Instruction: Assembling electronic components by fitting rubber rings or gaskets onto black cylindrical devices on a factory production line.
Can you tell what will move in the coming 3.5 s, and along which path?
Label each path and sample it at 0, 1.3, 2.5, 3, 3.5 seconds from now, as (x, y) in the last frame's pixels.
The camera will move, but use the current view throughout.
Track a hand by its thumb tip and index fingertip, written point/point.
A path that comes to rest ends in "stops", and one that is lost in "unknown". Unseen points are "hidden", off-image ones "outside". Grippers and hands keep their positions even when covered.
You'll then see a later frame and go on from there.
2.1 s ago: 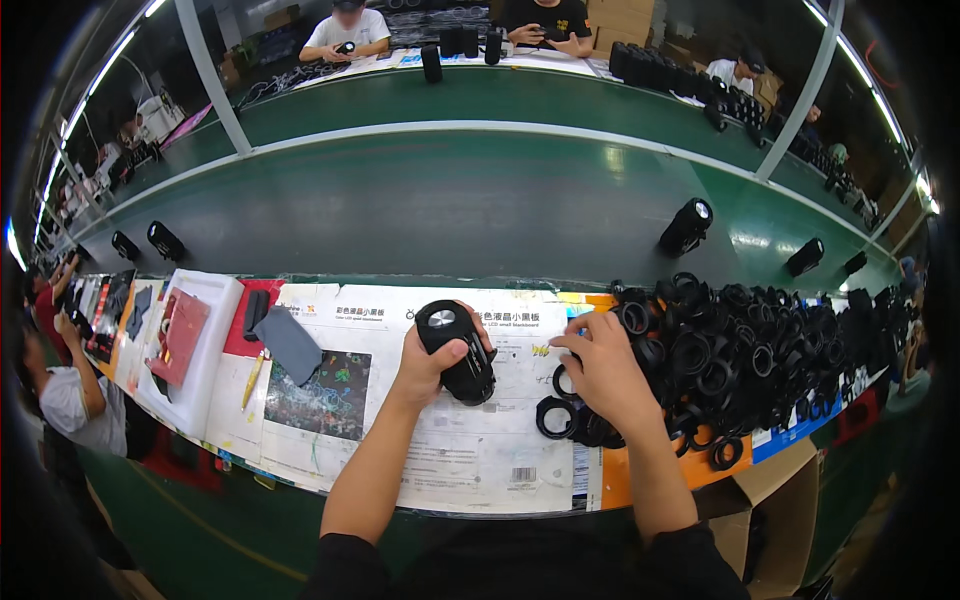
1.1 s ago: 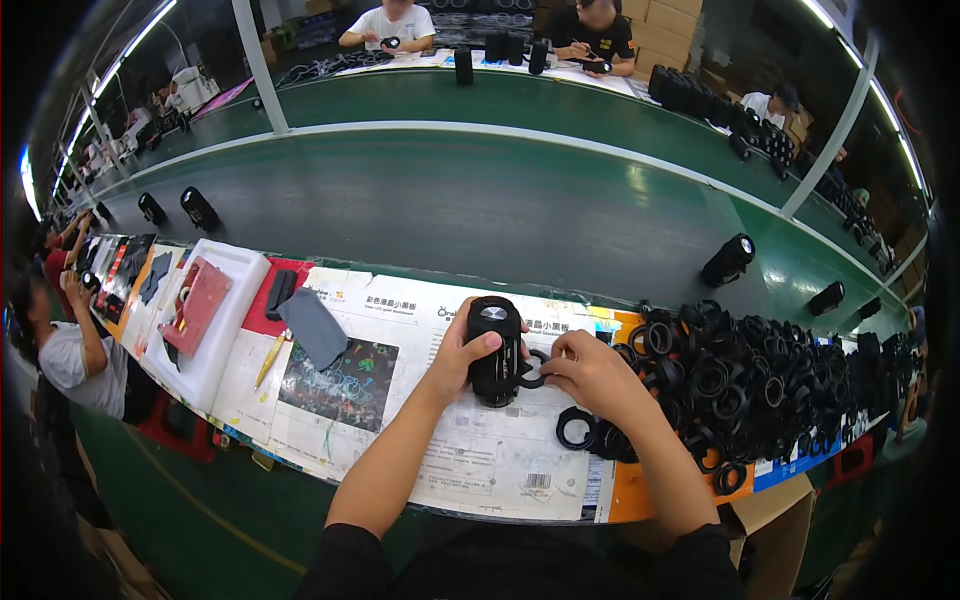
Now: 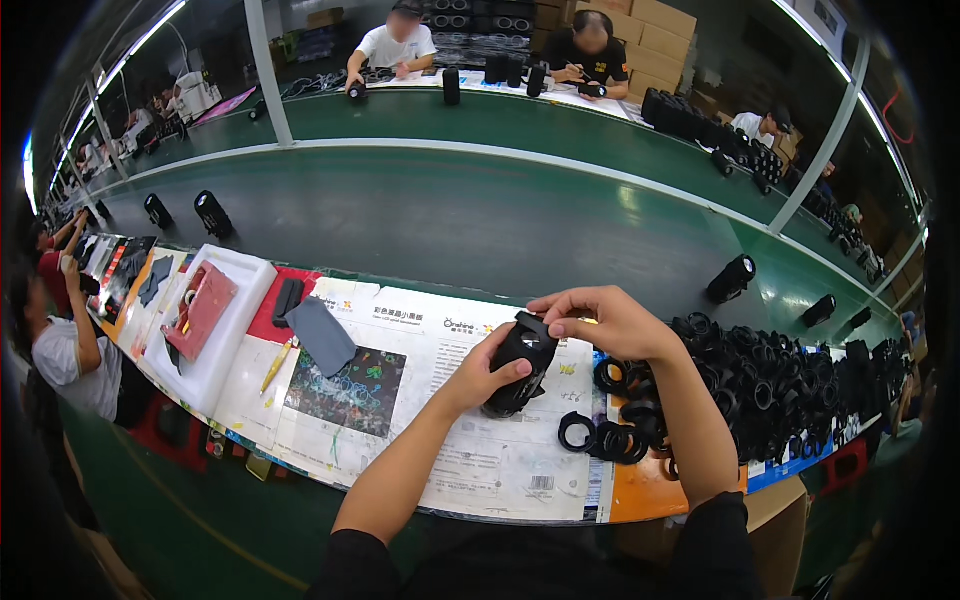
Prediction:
black cylindrical speaker: (519, 364) (512, 374) (487, 349) (495, 342) (538, 329)
black rubber ring: (534, 327) (519, 339) (472, 308) (472, 311) (501, 312)
left hand: (529, 361)/(534, 331) (536, 369)/(535, 326) (449, 304)/(487, 303) (442, 302)/(489, 299) (472, 312)/(491, 299)
right hand: (555, 327)/(552, 325) (547, 355)/(510, 339) (519, 354)/(526, 327) (506, 379)/(523, 348) (569, 334)/(571, 312)

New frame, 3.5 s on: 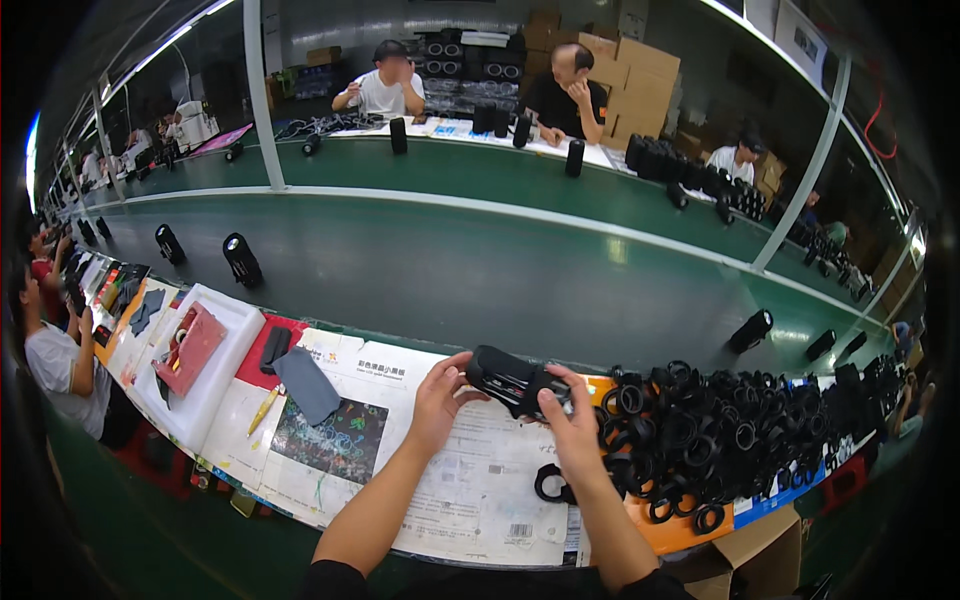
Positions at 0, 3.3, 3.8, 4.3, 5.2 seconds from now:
black cylindrical speaker: (516, 384) (680, 310) stops
left hand: (452, 367)/(471, 354) (502, 392)/(501, 388) (502, 392)/(499, 386) (496, 394)/(498, 391) (488, 405)/(490, 396)

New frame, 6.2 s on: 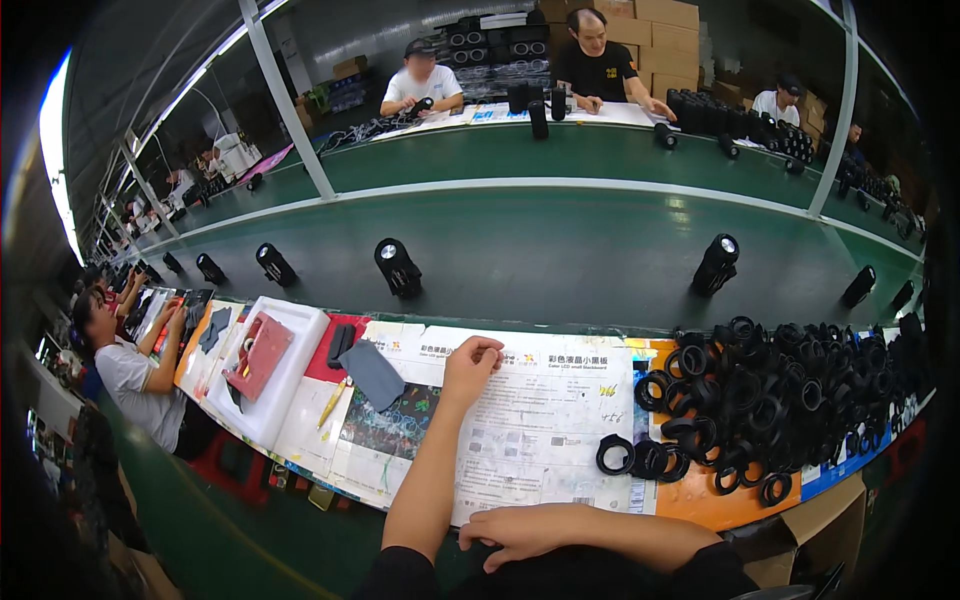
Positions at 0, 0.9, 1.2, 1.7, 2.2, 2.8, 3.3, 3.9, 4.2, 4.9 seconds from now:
black cylindrical speaker: (398, 268) (417, 273) (523, 370) (532, 396) (519, 399) (528, 400) (512, 397) (540, 402) (550, 404) (552, 398)
black rubber ring: hidden hidden hidden hidden hidden hidden hidden (631, 391) (604, 396) (589, 347)
left hand: (490, 348)/(498, 345) (431, 263)/(403, 247) (518, 325)/(509, 323) (522, 358)/(528, 337) (485, 369)/(524, 336) (514, 375)/(534, 346) (502, 367)/(532, 347) (559, 407)/(561, 369) (565, 414)/(566, 372) (558, 393)/(561, 359)
right hand: (494, 562)/(471, 544) (515, 464)/(506, 453) (531, 427)/(573, 367) (526, 434)/(555, 383) (522, 443)/(553, 384) (522, 440)/(554, 389) (518, 437)/(547, 388) (645, 411)/(645, 398) (607, 417)/(611, 404) (605, 359)/(602, 350)

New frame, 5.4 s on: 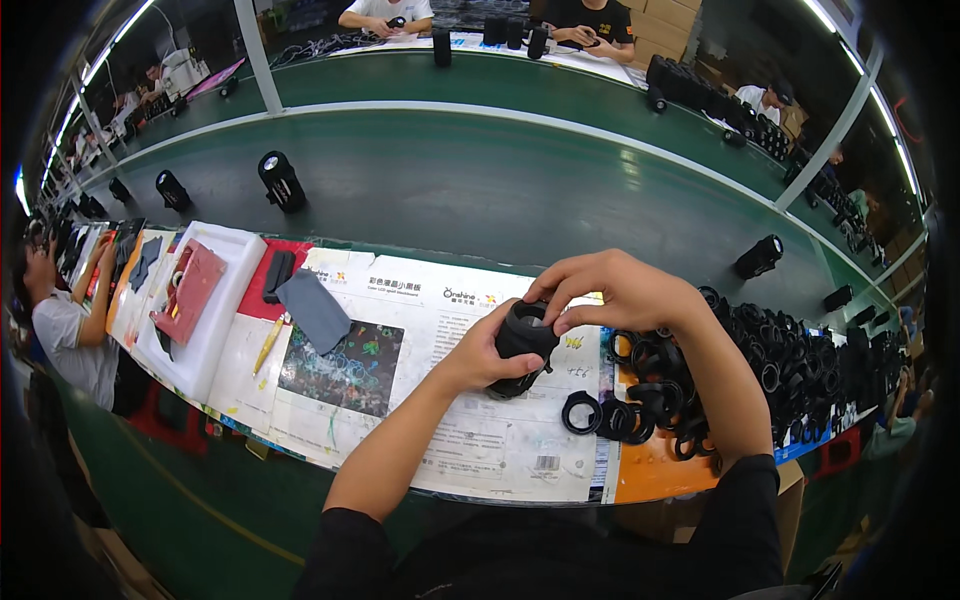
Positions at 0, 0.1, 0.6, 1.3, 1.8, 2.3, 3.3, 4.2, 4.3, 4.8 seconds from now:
black cylindrical speaker: (519, 349) (519, 349) (519, 349) (519, 348) (523, 354) (519, 366) (463, 303) (570, 204) stops
black cylindrical speaker: (281, 181) (281, 181) (281, 181) (281, 181) (281, 181) (281, 181) (281, 181) (351, 181) (372, 178) (566, 287)
black rubber ring: (531, 318) (530, 319) (533, 322) (529, 320) (532, 337) hidden (434, 269) hidden hidden hidden
left hand: (540, 362)/(541, 310) (541, 363)/(541, 308) (544, 364)/(545, 300) (544, 363)/(542, 295) (548, 366)/(543, 317) (545, 369)/(544, 328) (414, 268)/(451, 252) (373, 178)/(324, 164) (388, 179)/(355, 161) (512, 261)/(491, 257)
right hand: (562, 328)/(551, 319) (563, 331)/(551, 322) (561, 343)/(541, 327) (570, 342)/(514, 334) (517, 299)/(513, 294) (465, 300)/(482, 304) (514, 317)/(502, 308) (549, 233)/(548, 184) (554, 275)/(551, 230) (525, 346)/(567, 281)

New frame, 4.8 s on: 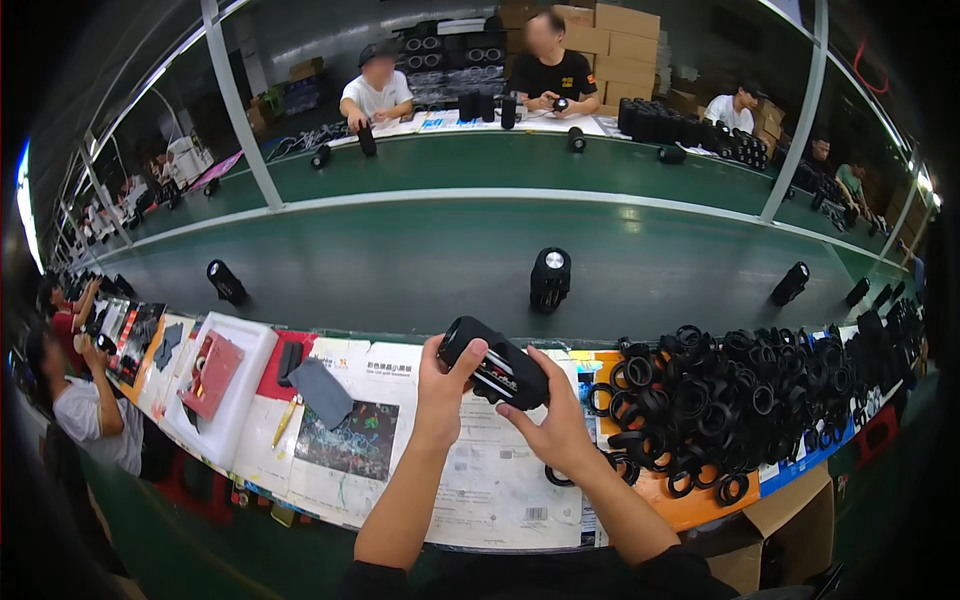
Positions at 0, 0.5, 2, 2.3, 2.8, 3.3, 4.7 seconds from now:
black cylindrical speaker: (494, 363) (501, 375) (482, 385) (486, 387) (483, 392) stops
black rubber ring: (559, 469) hidden hidden hidden hidden hidden (547, 394)
left hand: (477, 340)/(466, 336) (462, 373)/(475, 335) (457, 395)/(482, 351) (470, 391)/(488, 357) (471, 392)/(486, 364) (470, 385)/(481, 363) (517, 390)/(507, 356)
right hand: (500, 411)/(533, 349) (499, 436)/(521, 372) (488, 448)/(508, 389) (489, 447)/(510, 391) (487, 449)/(511, 392) (484, 443)/(504, 392) (561, 411)/(561, 402)

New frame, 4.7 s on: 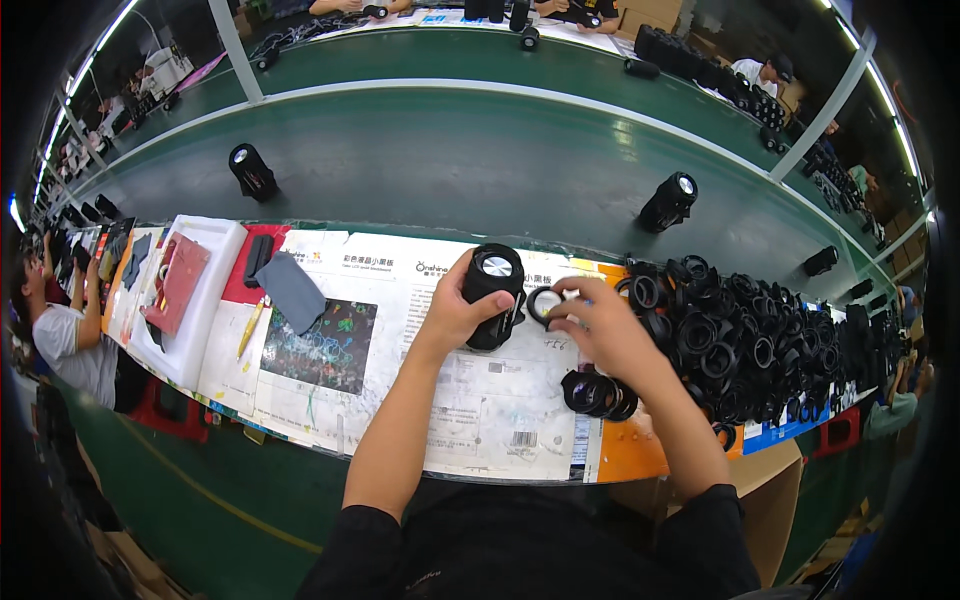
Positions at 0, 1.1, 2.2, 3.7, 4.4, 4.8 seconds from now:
black cylindrical speaker: (490, 295) (491, 300) (497, 311) (470, 256) (538, 174) (571, 166)
black cylindrical speaker: (252, 172) (252, 172) (252, 172) (252, 172) (252, 172) (335, 132)
black rubber ring: (546, 304) (506, 271) hidden (510, 257) hidden hidden
left hand: (514, 296)/(502, 256) (523, 311)/(510, 261) (531, 324)/(523, 290) (440, 244)/(446, 228) (341, 195)/(297, 182) (360, 168)/(331, 153)
right hand: (558, 325)/(558, 315) (541, 294)/(489, 284) (470, 254)/(475, 261) (519, 224)/(520, 238) (529, 169)/(535, 143) (548, 241)/(549, 205)

